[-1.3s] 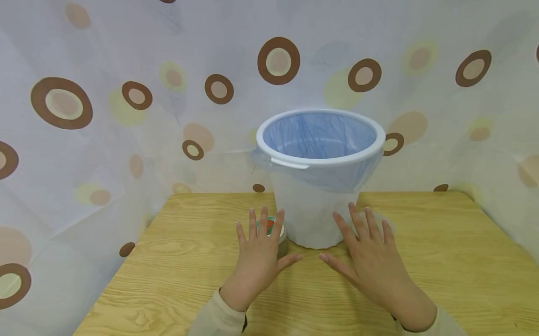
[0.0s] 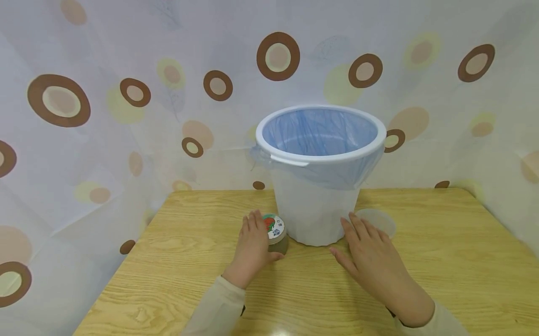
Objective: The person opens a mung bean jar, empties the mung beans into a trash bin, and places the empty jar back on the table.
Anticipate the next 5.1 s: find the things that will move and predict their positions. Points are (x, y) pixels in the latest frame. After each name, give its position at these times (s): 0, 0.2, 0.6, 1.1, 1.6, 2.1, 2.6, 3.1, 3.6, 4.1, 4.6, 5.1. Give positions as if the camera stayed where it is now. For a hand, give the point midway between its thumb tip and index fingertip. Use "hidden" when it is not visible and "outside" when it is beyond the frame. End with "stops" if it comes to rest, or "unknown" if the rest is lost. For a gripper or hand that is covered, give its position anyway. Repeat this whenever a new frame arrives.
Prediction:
small clear jar of mung beans: (276, 243) (276, 243) (276, 243) (272, 242) (272, 242) (273, 240) (273, 239) (283, 237) (295, 240) (310, 240) (318, 238) (321, 238)
round jar lid with tomato label: (270, 227) (270, 227) (270, 227) (270, 226) (270, 227) (272, 226) (273, 224) (285, 227) (300, 229) (317, 228) (327, 228) (331, 229)
left hand: (277, 230) (275, 229) (273, 229) (273, 235) (272, 233) (274, 230) (277, 231) (287, 236) (300, 239) (315, 236) (321, 233) (327, 234)
right hand: (340, 233) (340, 233) (341, 233) (341, 233) (341, 233) (341, 233) (340, 230) (339, 229) (336, 226) (333, 224) stops

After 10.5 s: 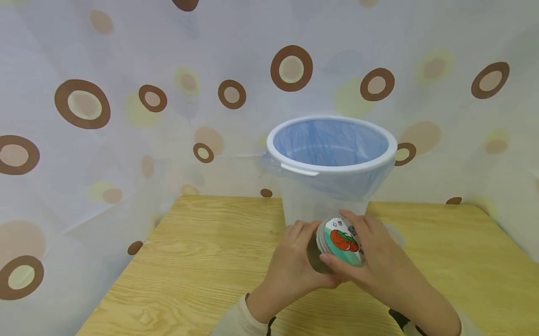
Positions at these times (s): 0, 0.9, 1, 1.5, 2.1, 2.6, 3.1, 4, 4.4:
small clear jar of mung beans: (328, 249) (332, 252) (332, 253) (333, 254) (333, 255) (334, 256) stops
round jar lid with tomato label: (344, 242) (347, 246) (347, 247) (348, 248) (349, 251) (349, 250) (349, 251) (358, 255) (361, 248)
left hand: (340, 248) (343, 252) (343, 253) (343, 255) (342, 255) (345, 258) (344, 259) (346, 263) (345, 259)
right hand: (335, 234) (343, 233) (345, 233) (342, 240) (344, 246) (342, 239) (342, 242) (347, 247) (352, 240)

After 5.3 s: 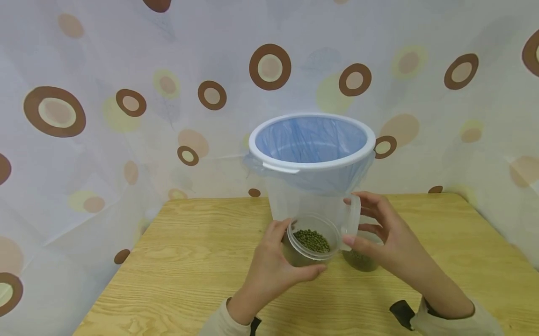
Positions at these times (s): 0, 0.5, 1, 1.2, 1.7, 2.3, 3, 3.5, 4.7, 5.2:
small clear jar of mung beans: (309, 243) (297, 235) (289, 232) (288, 232) (285, 233) stops
round jar lid with tomato label: (352, 222) (351, 230) (337, 246) (331, 253) (319, 264) (306, 278) (301, 274) stops
left hand: (318, 240) (307, 232) (298, 229) (297, 229) (294, 228) stops
right hand: (351, 212) (349, 216) (336, 237) (331, 244) (323, 259) (315, 278) (310, 278) (300, 270) (303, 270) (312, 265)

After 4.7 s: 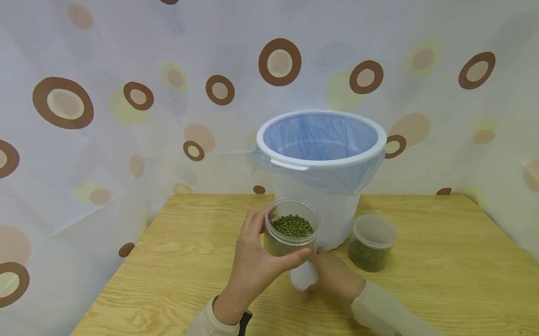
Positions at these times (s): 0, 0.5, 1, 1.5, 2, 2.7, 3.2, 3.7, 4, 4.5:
small clear jar of mung beans: (291, 230) (290, 230) (289, 230) (289, 231) (290, 231) (287, 224) (255, 177) (246, 121) (257, 104) (263, 105)
left hand: (300, 226) (299, 226) (299, 227) (298, 228) (299, 228) (296, 220) (264, 176) (257, 119) (265, 106) (271, 109)
right hand: (308, 270) (317, 265) (348, 228) (396, 143) (381, 115) (372, 122) stops

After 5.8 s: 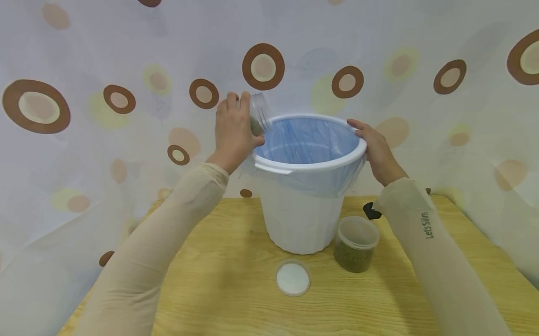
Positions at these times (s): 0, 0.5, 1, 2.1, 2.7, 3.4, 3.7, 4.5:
small clear jar of mung beans: (252, 116) (261, 116) stops

